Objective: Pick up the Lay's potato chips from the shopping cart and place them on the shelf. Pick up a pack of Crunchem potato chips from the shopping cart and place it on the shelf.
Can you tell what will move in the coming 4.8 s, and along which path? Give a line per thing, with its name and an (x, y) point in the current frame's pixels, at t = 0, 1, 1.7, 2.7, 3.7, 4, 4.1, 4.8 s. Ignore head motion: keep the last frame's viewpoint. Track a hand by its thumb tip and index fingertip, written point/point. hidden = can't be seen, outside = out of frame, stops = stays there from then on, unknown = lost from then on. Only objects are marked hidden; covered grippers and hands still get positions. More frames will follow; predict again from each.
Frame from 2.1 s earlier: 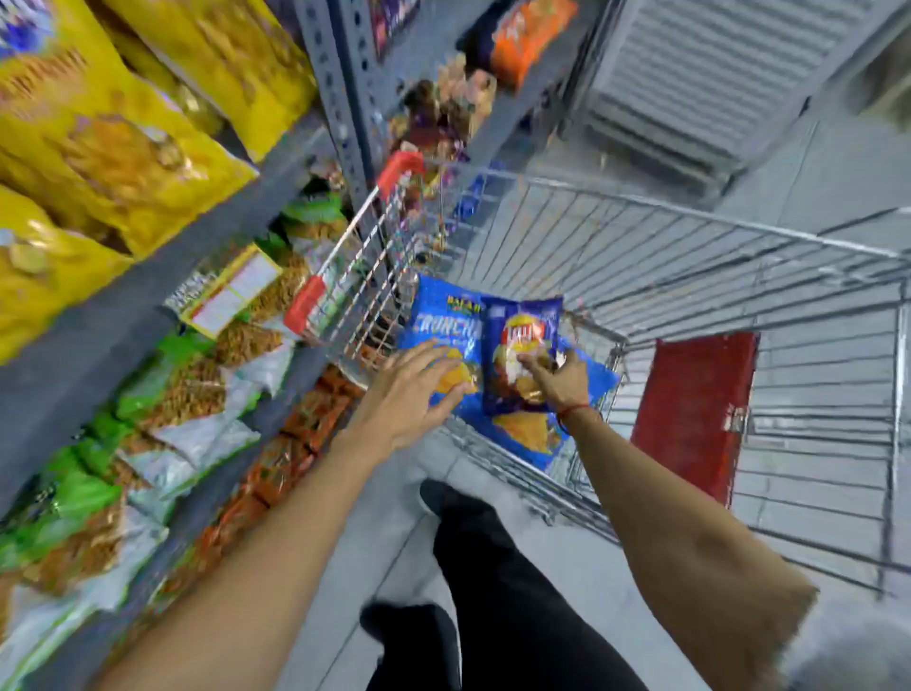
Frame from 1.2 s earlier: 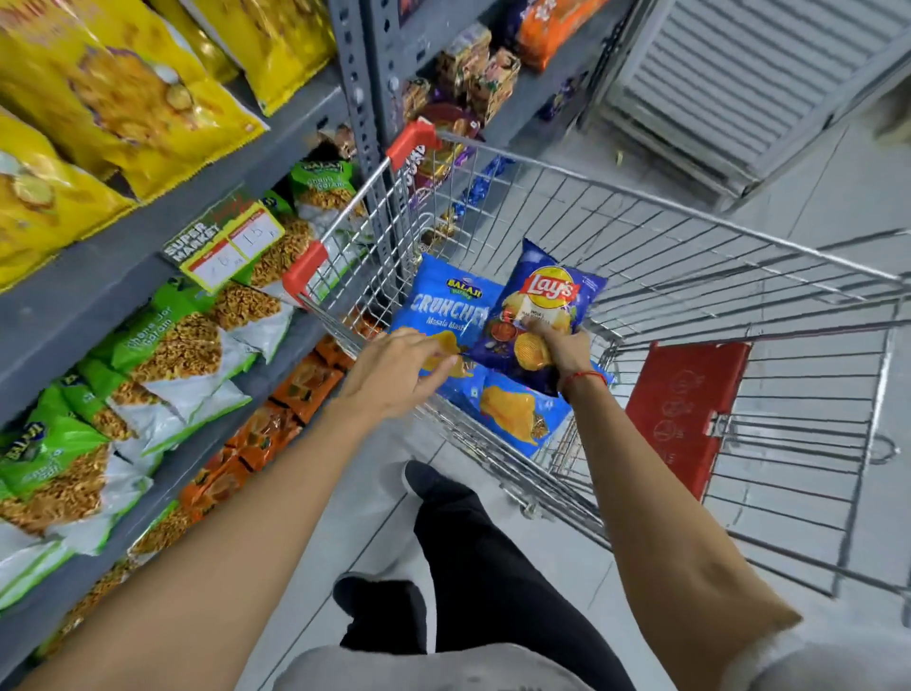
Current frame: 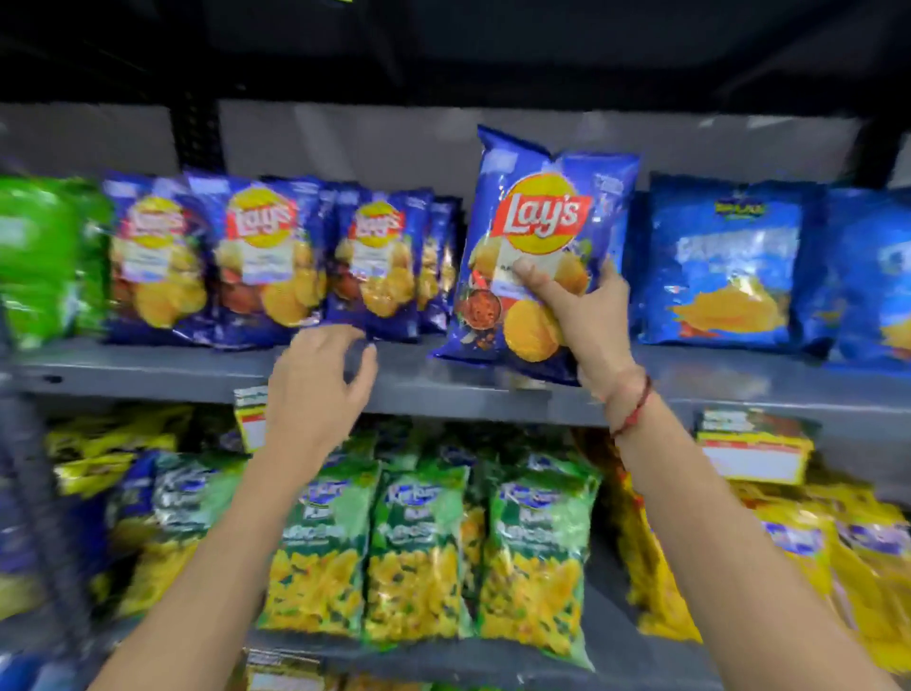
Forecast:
dark blue Lay's chips bag: (538, 259) (411, 290) stops
blue Crunchem chips bag: outside outside outside outside outside outside outside (776, 287)
left hand: (370, 350)/(357, 341) (365, 367)/(355, 362) outside outside outside outside outside (789, 299)/(684, 280)
right hand: (513, 270)/(545, 249) (448, 280)/(494, 265) outside outside outside outside outside (822, 274)/(861, 264)

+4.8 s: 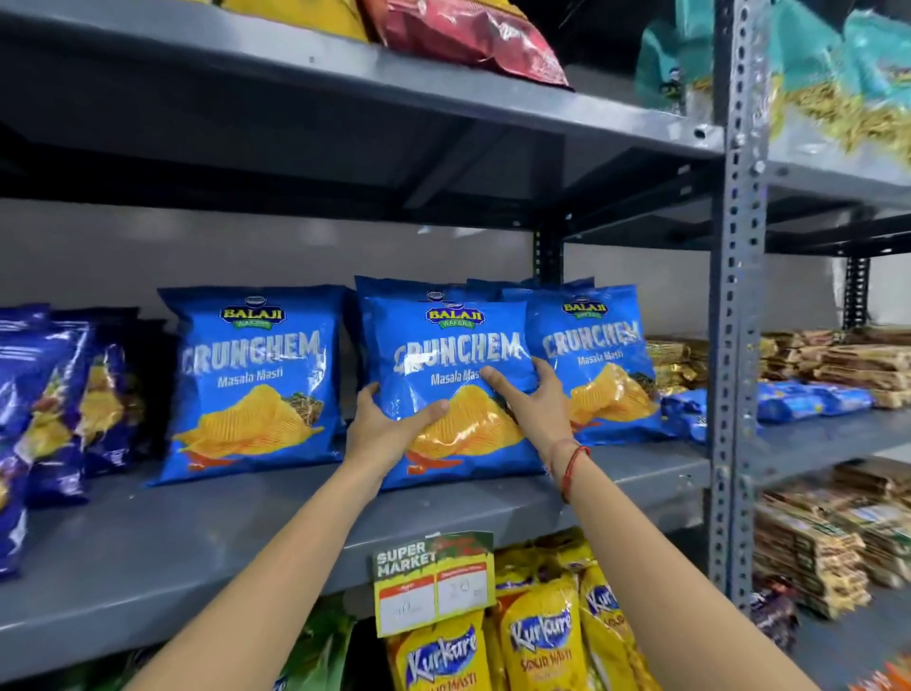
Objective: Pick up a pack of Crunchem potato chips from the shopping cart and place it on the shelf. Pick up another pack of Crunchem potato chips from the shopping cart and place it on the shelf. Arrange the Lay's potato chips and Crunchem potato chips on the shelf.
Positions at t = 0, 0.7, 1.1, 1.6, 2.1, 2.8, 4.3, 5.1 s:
dark blue Lay's chips bag: (11, 456) (11, 456) (11, 456) (11, 456) (11, 456) (11, 456) (11, 456) outside
blue Crunchem chips bag: outside outside outside outside outside outside (239, 398) (223, 406)
left hand: (455, 399)/(385, 383) outside/(734, 678) outside outside outside outside/(804, 608) (222, 449)/(197, 413) outside
right hand: (486, 369)/(523, 353) outside outside outside outside outside (251, 387)/(290, 376) outside/(38, 421)

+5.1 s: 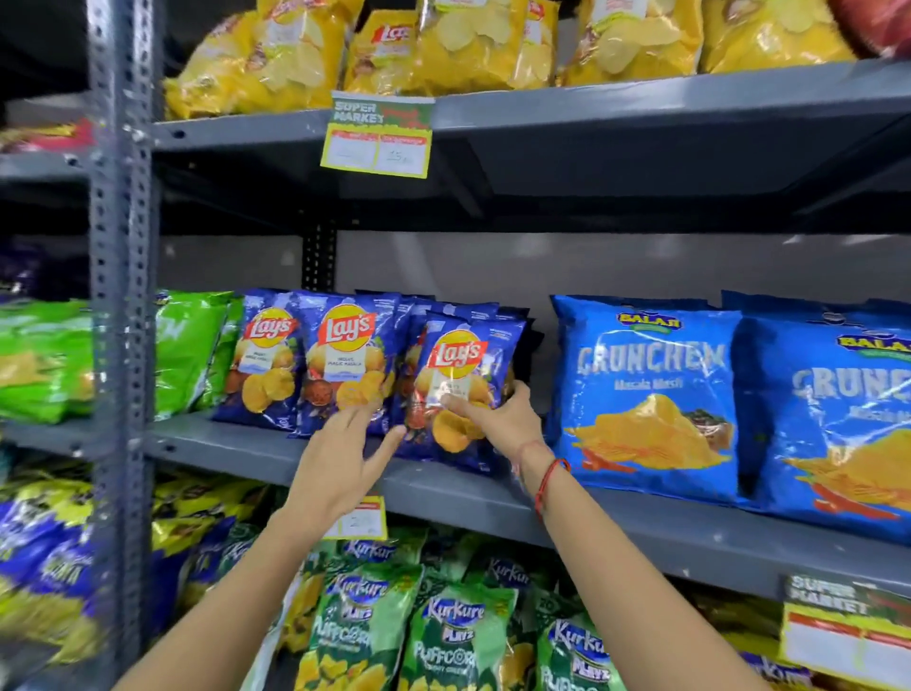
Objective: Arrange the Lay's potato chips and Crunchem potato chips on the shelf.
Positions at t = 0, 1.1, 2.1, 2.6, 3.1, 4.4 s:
dark blue Lay's chips bag: (455, 389) (439, 378) (443, 376) (433, 380) stops
left hand: (401, 429)/(380, 401) (380, 443)/(373, 460) (382, 445)/(376, 456) (543, 370)/(528, 355) (645, 406)/(601, 375) (856, 405)/(748, 375)
right hand: (444, 398)/(503, 380) (419, 405)/(483, 370) (423, 407)/(482, 375) (660, 334)/(705, 316) (661, 385)/(690, 370) outside

